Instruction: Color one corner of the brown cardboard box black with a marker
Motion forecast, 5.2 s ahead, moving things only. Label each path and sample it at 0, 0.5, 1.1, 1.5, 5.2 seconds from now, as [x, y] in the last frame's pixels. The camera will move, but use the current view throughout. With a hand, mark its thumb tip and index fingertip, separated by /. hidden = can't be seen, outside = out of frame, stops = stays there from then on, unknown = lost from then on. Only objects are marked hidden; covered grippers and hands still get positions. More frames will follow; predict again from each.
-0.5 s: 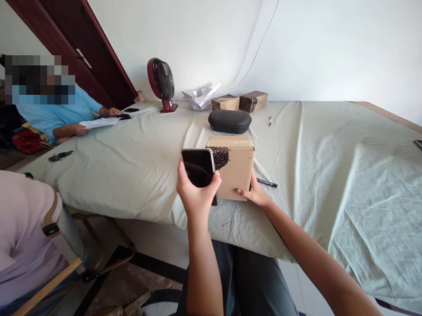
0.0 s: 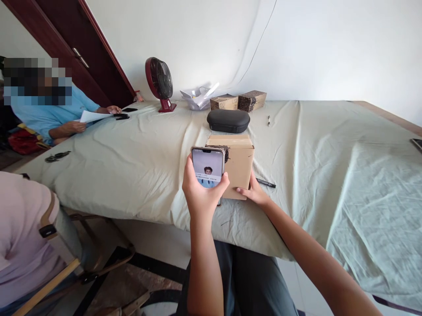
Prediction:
black smartphone: [207, 173] [193, 179] [191, 184] [197, 188] [197, 188]
left hand: [221, 173]/[194, 153] [203, 174]/[180, 159] [200, 182]/[188, 170] [197, 167]/[200, 161] [209, 178]/[219, 168]

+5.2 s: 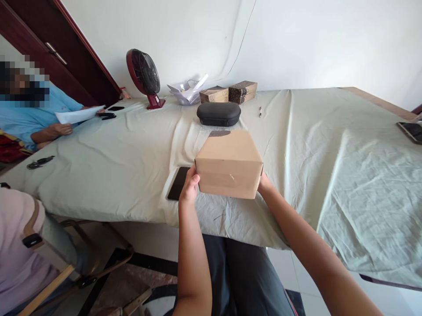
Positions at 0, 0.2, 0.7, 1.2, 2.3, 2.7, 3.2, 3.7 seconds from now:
brown cardboard box with blackened corner: [229, 164] [244, 171] [231, 169] [215, 163] [219, 147] [230, 145] [244, 163] [237, 163]
left hand: [196, 174]/[208, 163] [198, 177]/[211, 164] [190, 162]/[195, 158] unknown

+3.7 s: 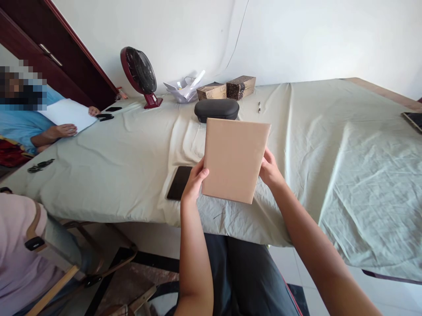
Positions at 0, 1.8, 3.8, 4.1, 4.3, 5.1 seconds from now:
brown cardboard box with blackened corner: [235, 161] [231, 154] [235, 155] [244, 153] [238, 162] [217, 167]
left hand: [206, 165]/[213, 157] [200, 153]/[198, 147] [211, 167]/[212, 149] [212, 170]/[211, 146] [222, 174]/[203, 144] [203, 168]/[195, 148]
right hand: [259, 157]/[249, 139] [259, 155]/[240, 157] unknown

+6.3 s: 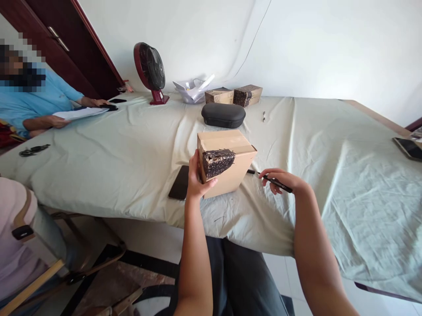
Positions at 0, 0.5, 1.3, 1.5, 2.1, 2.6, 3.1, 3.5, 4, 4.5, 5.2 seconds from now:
brown cardboard box with blackened corner: [225, 162] [229, 161] [212, 155] [210, 156] [210, 156] [211, 157] [212, 153] [211, 150] [217, 148] [218, 147] [224, 155]
black marker pen: [276, 183] [313, 128] [277, 171] [267, 160] [269, 153] [271, 146] [272, 157] [271, 162] [297, 164] [307, 148] [294, 153]
left hand: [216, 180]/[197, 150] [219, 179]/[200, 149] [226, 172]/[201, 142] [226, 174]/[202, 143] [225, 177]/[204, 143] [224, 177]/[204, 144] [225, 174]/[202, 142] [224, 172]/[201, 140] [228, 181]/[193, 145] [227, 183]/[190, 145] unknown
right hand: [266, 180]/[260, 179] [301, 110]/[278, 120] [239, 162]/[240, 166] [236, 159]/[237, 162] [235, 152]/[236, 158] [237, 142]/[241, 150] [236, 147]/[242, 151] [234, 148]/[241, 151] [251, 152]/[250, 158] [257, 141]/[261, 150] [257, 139]/[259, 147]

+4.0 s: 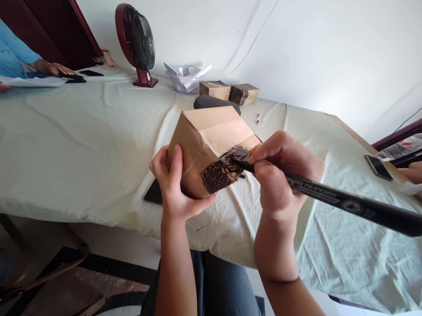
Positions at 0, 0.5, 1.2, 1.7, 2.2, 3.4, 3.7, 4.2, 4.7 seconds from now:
brown cardboard box with blackened corner: [211, 151] [211, 150] [218, 160] [222, 166] [218, 162] [212, 160] stops
black marker pen: [326, 196] [334, 173] [310, 174] [273, 185] [265, 193] [255, 177] [255, 181] [247, 179] [247, 182]
right hand: [257, 165]/[258, 175] [264, 151]/[270, 165] [264, 148]/[267, 159] [240, 159]/[239, 164] [225, 170]/[226, 175] [253, 182]/[251, 176] [258, 185]/[252, 180] [241, 178]/[239, 171] [236, 178]/[234, 174]

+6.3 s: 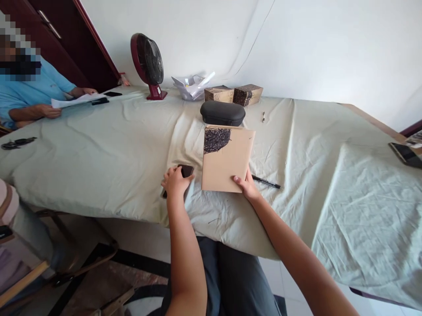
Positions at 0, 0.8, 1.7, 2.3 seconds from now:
black smartphone: [179, 179] [184, 179] [216, 163] [208, 160]
left hand: [194, 173]/[184, 166] [195, 174]/[174, 167] [227, 163]/[197, 140] [219, 159]/[184, 134]
right hand: [233, 177]/[236, 157] [235, 177]/[240, 154] [234, 177]/[241, 153] [236, 176]/[244, 152]

